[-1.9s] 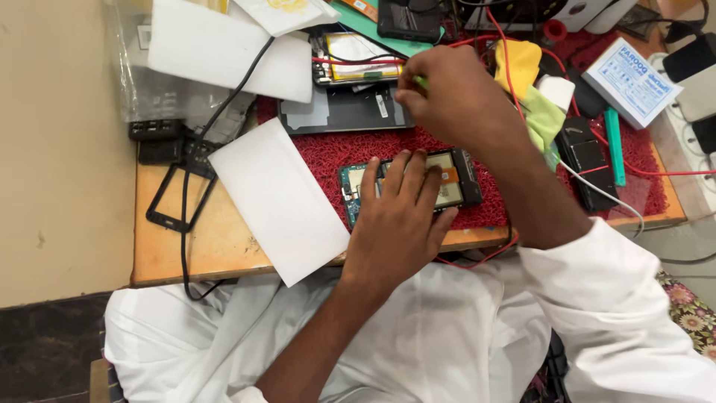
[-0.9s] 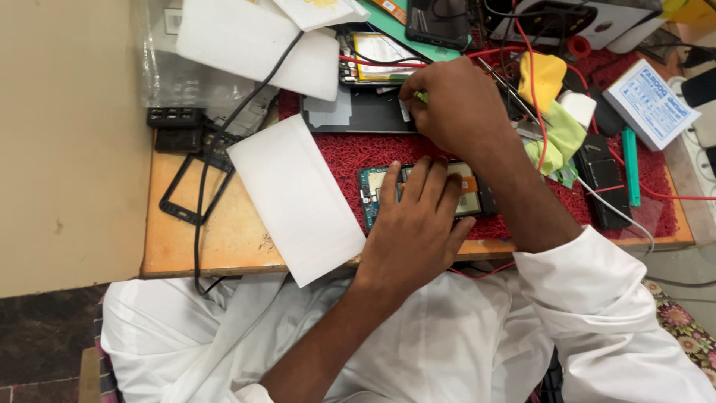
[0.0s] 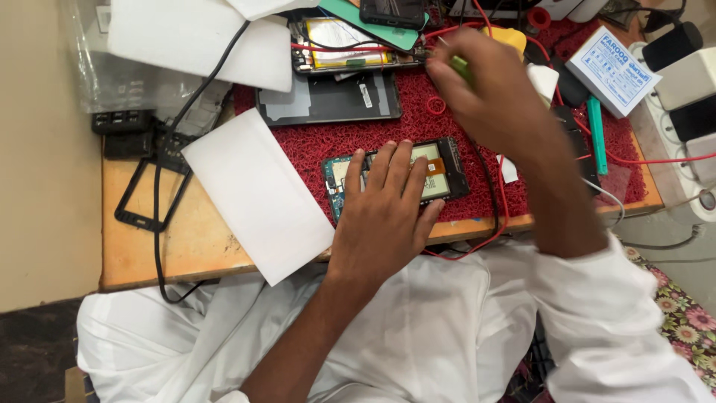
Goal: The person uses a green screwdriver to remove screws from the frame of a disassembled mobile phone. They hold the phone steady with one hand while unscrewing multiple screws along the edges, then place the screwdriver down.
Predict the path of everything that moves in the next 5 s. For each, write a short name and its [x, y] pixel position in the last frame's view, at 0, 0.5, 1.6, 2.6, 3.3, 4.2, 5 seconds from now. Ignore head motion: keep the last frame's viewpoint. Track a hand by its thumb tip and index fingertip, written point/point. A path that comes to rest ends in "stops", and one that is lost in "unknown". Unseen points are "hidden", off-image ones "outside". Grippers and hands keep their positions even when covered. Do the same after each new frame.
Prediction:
green screwdriver: [461, 67] [492, 178] [498, 186] [508, 172] [552, 163] [540, 153] [523, 144]
left hand: [439, 201]/[418, 156] [439, 203]/[418, 158] [438, 203]/[418, 159] [441, 206]/[435, 168] [450, 208]/[458, 171] [450, 207]/[457, 169] [449, 204]/[452, 168]
right hand: [432, 76]/[438, 82] [468, 170]/[469, 165] [471, 176]/[469, 166] [466, 174]/[471, 166] [595, 127]/[595, 130] [514, 159]/[569, 129] [500, 144]/[533, 117]

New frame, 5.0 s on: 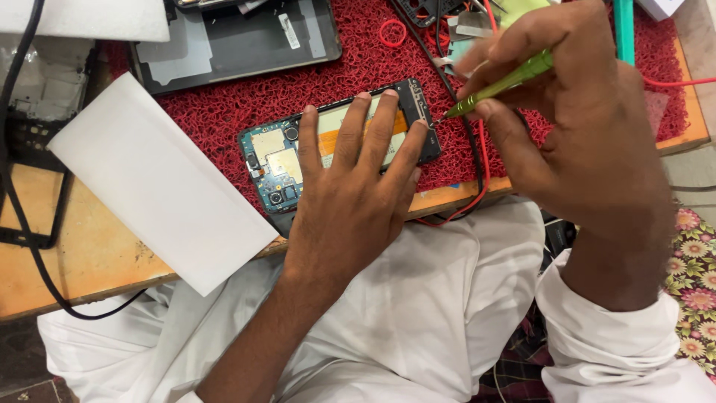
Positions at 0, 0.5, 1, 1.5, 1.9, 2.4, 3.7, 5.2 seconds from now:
green screwdriver: [500, 85] [503, 82] [494, 88] [496, 79] [483, 98] [488, 100] [298, 0] [469, 146]
left hand: [416, 171]/[416, 123] [418, 171]/[419, 122] [421, 171]/[418, 123] [420, 171]/[418, 120] [421, 171]/[418, 120] [419, 171]/[416, 119] [415, 172]/[399, 119] [416, 169]/[398, 119]
right hand: [470, 88]/[512, 42] [454, 88]/[525, 63] [452, 87]/[516, 48] [456, 99]/[520, 43] [460, 108]/[502, 54] [460, 107]/[506, 77] [306, 11]/outside [441, 155]/[435, 143]

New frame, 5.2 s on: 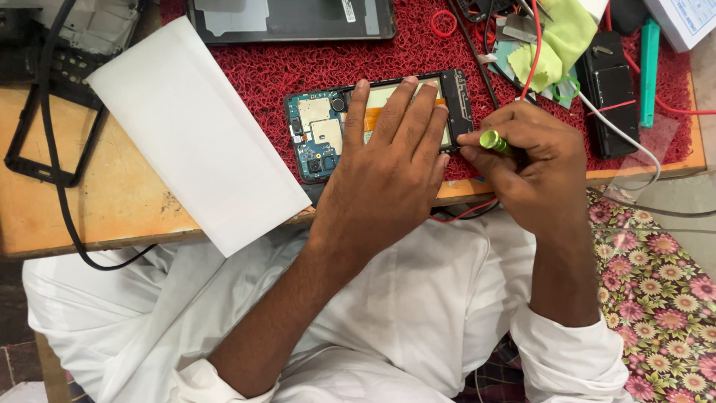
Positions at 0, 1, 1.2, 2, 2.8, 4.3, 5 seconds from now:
green screwdriver: [497, 142] [488, 157] [486, 159] [564, 114] [539, 105] [543, 118] [557, 124]
left hand: [445, 158]/[434, 107] [445, 159]/[437, 107] [445, 160]/[435, 109] [433, 169]/[450, 140] [431, 166]/[451, 141] [430, 166]/[446, 137] [438, 163]/[453, 135]
right hand: [468, 149]/[465, 136] [479, 154]/[469, 138] [480, 156]/[471, 138] [625, 97]/[617, 66] [561, 105]/[559, 102] [501, 122]/[569, 100] [492, 100]/[568, 82]

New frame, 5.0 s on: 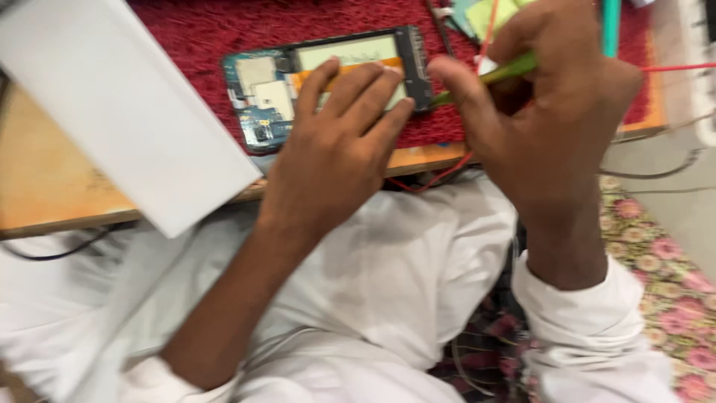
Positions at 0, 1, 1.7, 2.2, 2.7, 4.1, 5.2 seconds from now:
green screwdriver: [498, 75] [480, 63] [479, 72] [478, 78] [479, 70] outside outside
right hand: [434, 52]/[506, 28] [441, 83]/[499, 40] [436, 85]/[485, 56] [458, 91]/[508, 60] [455, 87]/[496, 35] outside outside

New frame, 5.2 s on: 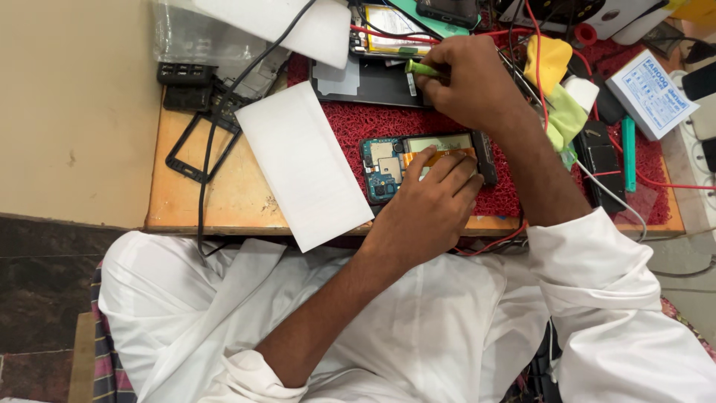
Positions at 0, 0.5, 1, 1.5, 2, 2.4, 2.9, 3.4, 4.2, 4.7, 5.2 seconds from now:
green screwdriver: [423, 69] [404, 76] [506, 142] [508, 190] [510, 199] [503, 198] [517, 184] [512, 180] [514, 191] [511, 191] [612, 169]
right hand: [410, 77]/[416, 63] [405, 83]/[408, 69] [493, 151]/[502, 145] [500, 196]/[502, 182] [495, 194]/[500, 182] [499, 202]/[498, 179] [512, 192]/[509, 175] [503, 186]/[508, 176] [502, 188]/[507, 182] [507, 193]/[510, 183] [611, 161]/[584, 164]

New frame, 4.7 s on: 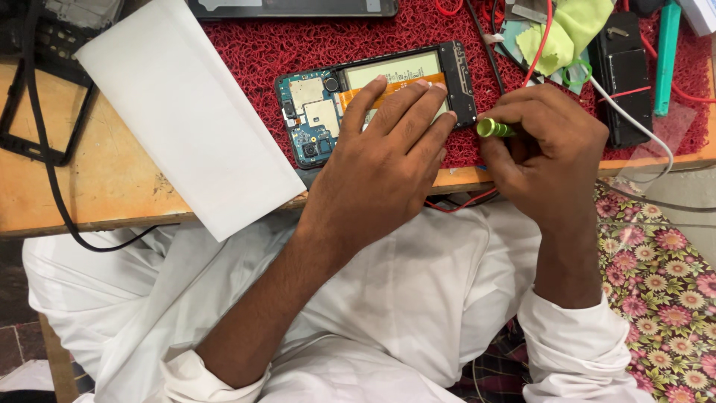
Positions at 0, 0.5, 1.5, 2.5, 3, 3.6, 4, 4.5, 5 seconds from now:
green screwdriver: [494, 129] [638, 89] [562, 59] [557, 62] [554, 89] [547, 84] [560, 84] [537, 112] [528, 106]
left hand: [443, 150]/[445, 114] [443, 156]/[461, 117] [440, 161]/[462, 118] [440, 163]/[459, 117] [447, 165]/[453, 118] stops
right hand: [490, 131]/[493, 119] [638, 77]/[595, 84] [534, 78]/[619, 1] [524, 89]/[607, 13] [503, 99]/[601, 49] [487, 98]/[579, 59] [504, 100]/[594, 48] [500, 113]/[576, 87] [510, 121]/[555, 87]

